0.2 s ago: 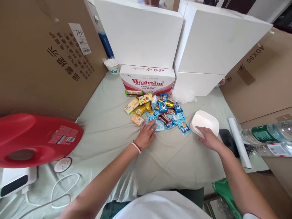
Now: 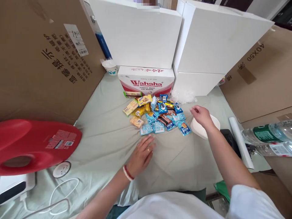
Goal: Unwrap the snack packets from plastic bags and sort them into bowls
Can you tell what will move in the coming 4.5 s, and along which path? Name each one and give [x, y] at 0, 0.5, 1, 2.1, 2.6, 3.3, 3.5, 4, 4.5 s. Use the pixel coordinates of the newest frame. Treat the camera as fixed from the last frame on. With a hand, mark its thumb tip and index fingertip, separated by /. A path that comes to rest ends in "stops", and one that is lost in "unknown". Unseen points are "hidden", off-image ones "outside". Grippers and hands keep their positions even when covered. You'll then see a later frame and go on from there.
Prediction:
clear plastic bag: [183, 96] [185, 102] [170, 160] [176, 143] [178, 152] [176, 151] [171, 150] [171, 156] [169, 154]
left hand: [150, 151]/[157, 145] [137, 169]/[142, 166] [165, 147]/[169, 147] [141, 150]/[144, 148] [166, 147]/[160, 138] [161, 152]/[162, 150] [152, 148]/[154, 143] [151, 158]/[156, 156] [151, 147]/[153, 142]
right hand: [189, 111]/[189, 111] [188, 107]/[190, 108] [179, 174]/[177, 174] [164, 171]/[159, 171] [156, 177]/[153, 175] [153, 175]/[150, 172] [152, 175]/[149, 173] [146, 176]/[143, 171] [142, 184]/[136, 175]

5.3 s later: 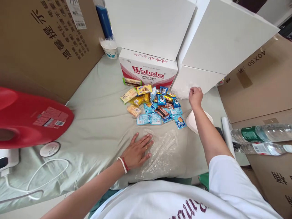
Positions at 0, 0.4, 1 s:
right hand: [191, 91]/[189, 90] [182, 88]/[183, 92] [199, 129]/[195, 129]

